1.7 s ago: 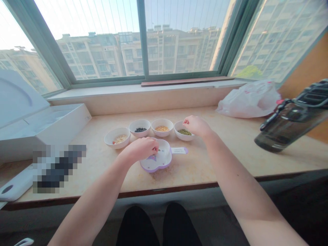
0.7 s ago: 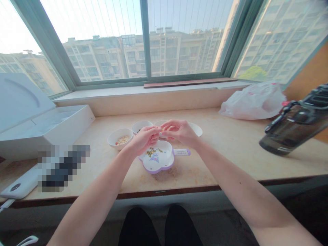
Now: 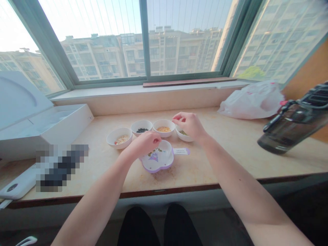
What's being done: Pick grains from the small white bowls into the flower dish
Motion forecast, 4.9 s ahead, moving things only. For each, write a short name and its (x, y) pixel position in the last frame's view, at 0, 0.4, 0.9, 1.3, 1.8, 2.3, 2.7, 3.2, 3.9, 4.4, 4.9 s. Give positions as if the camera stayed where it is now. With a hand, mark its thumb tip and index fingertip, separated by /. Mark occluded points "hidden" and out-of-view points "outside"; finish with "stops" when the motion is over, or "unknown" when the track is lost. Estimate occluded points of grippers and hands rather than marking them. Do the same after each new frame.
green mung bean: (174, 120) (186, 123) hidden hidden hidden hidden hidden hidden hidden hidden hidden
green mung bean: hidden hidden hidden (158, 130) (160, 134) (168, 122) (184, 124) hidden hidden hidden hidden
green mung bean: hidden hidden hidden hidden hidden hidden hidden hidden hidden (158, 140) (158, 133)
left hand: (158, 143)/(160, 147) (155, 149)/(160, 153) (155, 147)/(162, 151) (160, 131)/(159, 121) (162, 133)/(159, 124) (156, 140)/(161, 141) (153, 144)/(156, 148) (156, 148)/(159, 152) (157, 148)/(158, 154) (156, 142)/(158, 142) (160, 134)/(156, 131)
right hand: (173, 121)/(172, 123) (186, 124)/(186, 125) (184, 123)/(186, 125) (171, 120)/(169, 122) (158, 134)/(159, 135) (168, 124)/(167, 125) (186, 126)/(183, 126) (185, 127)/(183, 127) (179, 128)/(178, 129) (172, 125)/(171, 127) (157, 135)/(159, 134)

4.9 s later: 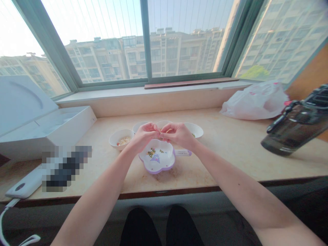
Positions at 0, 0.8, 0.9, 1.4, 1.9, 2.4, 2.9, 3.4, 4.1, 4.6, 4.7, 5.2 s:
green mung bean: (160, 134) (172, 127) (173, 127) (181, 121) hidden hidden hidden hidden hidden hidden hidden hidden
green mung bean: hidden hidden hidden hidden (164, 140) (163, 132) (162, 134) (169, 128) (186, 125) hidden hidden hidden
left hand: (161, 135)/(157, 132) (156, 146)/(160, 150) (157, 148)/(161, 152) (158, 150)/(162, 155) (161, 143)/(165, 140) (162, 133)/(158, 124) (164, 134)/(161, 128) unknown
right hand: (158, 136)/(161, 135) (171, 129)/(172, 129) (171, 130)/(173, 132) (182, 122)/(181, 124) (189, 129)/(184, 130) (164, 135)/(162, 132) (161, 136)/(162, 136) (169, 129)/(169, 130) (185, 126)/(185, 129) (182, 125)/(181, 126) (180, 124)/(179, 126) (164, 133)/(162, 129)

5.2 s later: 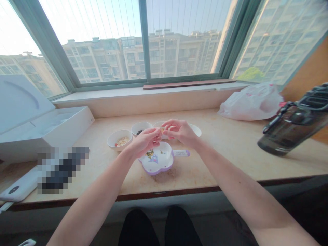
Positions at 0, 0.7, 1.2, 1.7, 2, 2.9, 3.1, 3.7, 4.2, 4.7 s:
green mung bean: (161, 131) (167, 125) (184, 125) hidden hidden hidden hidden hidden hidden hidden
green mung bean: hidden hidden hidden hidden (163, 131) (161, 132) (161, 132) (170, 122) (184, 126) hidden
left hand: (163, 131)/(160, 136) (164, 137)/(166, 140) (160, 150)/(158, 155) (163, 146)/(160, 149) (167, 133)/(161, 139) (164, 133)/(161, 136) (164, 133)/(159, 136) (160, 151)/(159, 155) (161, 152)/(159, 157) (164, 130)/(158, 138)
right hand: (162, 133)/(160, 130) (166, 125)/(167, 128) (182, 124)/(184, 127) (182, 126)/(183, 129) (175, 122)/(176, 126) (159, 135)/(159, 133) (160, 134)/(159, 132) (170, 123)/(169, 124) (186, 129)/(184, 131) (167, 126)/(167, 127)

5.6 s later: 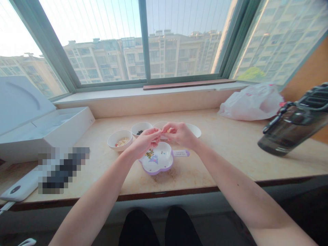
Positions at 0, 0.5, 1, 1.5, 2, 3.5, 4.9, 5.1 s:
green mung bean: (161, 133) (178, 120) (183, 128) hidden hidden hidden hidden hidden
left hand: (165, 132)/(160, 137) (160, 150)/(162, 154) unknown
right hand: (160, 136)/(162, 135) (179, 120)/(178, 123) (184, 129)/(183, 130) (181, 125)/(181, 124) (170, 124)/(169, 125) (167, 125)/(170, 135) (178, 123)/(178, 125) (168, 125)/(168, 127)

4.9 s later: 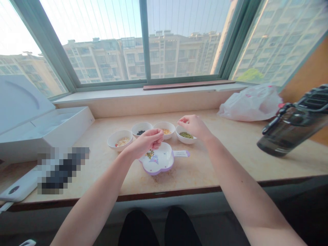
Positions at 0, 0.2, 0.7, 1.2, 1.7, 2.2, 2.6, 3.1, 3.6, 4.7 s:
green mung bean: (162, 132) (161, 131) (161, 133) (176, 122) (182, 130) hidden hidden hidden hidden hidden
left hand: (167, 133)/(159, 140) (166, 131)/(159, 137) (166, 135)/(162, 138) (158, 134)/(156, 141) (153, 154)/(151, 159) (156, 135)/(154, 142) (153, 129)/(153, 133) (151, 134)/(150, 140) (143, 152)/(145, 147) (141, 145)/(143, 149)
right hand: (178, 124)/(178, 126) (169, 125)/(169, 127) (160, 135)/(161, 135) (175, 123)/(176, 125) (183, 132)/(182, 133) (165, 133)/(165, 135) (152, 159)/(152, 160) (149, 150)/(156, 151) (163, 130)/(167, 134) (190, 133)/(189, 135)

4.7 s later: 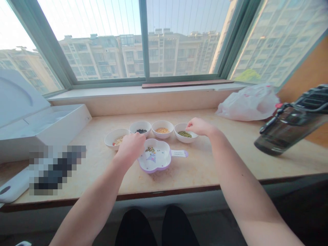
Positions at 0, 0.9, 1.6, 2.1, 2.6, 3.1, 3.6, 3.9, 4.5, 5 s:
left hand: (139, 144)/(141, 148) (157, 128)/(154, 136) (148, 138)/(148, 146) (146, 150)/(151, 154) (151, 150)/(155, 154) (151, 147)/(156, 149) (158, 132)/(157, 133) (160, 134)/(158, 135) (144, 148)/(149, 152) (148, 150)/(153, 152)
right hand: (188, 132)/(188, 134) (172, 123)/(172, 125) (159, 129)/(160, 131) (163, 126)/(163, 127) (162, 128)/(161, 128) (163, 127)/(162, 128) (156, 132)/(159, 141) (157, 134)/(159, 139) (156, 138)/(160, 137) (157, 135)/(160, 136)

